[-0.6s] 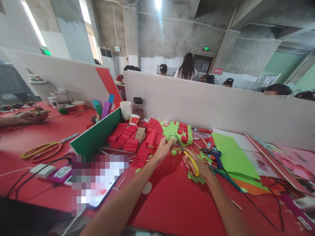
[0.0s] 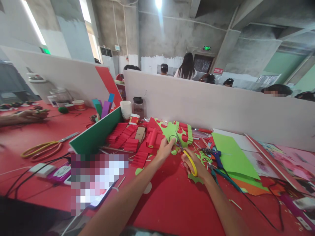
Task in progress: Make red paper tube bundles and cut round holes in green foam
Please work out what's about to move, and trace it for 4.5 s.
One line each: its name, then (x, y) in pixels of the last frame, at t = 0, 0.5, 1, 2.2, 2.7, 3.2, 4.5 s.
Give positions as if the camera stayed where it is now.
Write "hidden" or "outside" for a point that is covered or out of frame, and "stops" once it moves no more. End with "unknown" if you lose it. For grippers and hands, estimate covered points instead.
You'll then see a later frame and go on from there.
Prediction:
green foam sheet with round holes: (173, 132) (172, 132) (172, 132) (174, 132) (175, 134) (177, 136) (179, 134)

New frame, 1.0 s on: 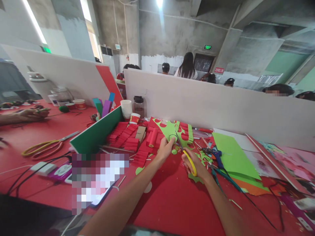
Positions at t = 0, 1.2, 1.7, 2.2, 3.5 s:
green foam sheet with round holes: (173, 131) (174, 132) (176, 133) (178, 135) (179, 134)

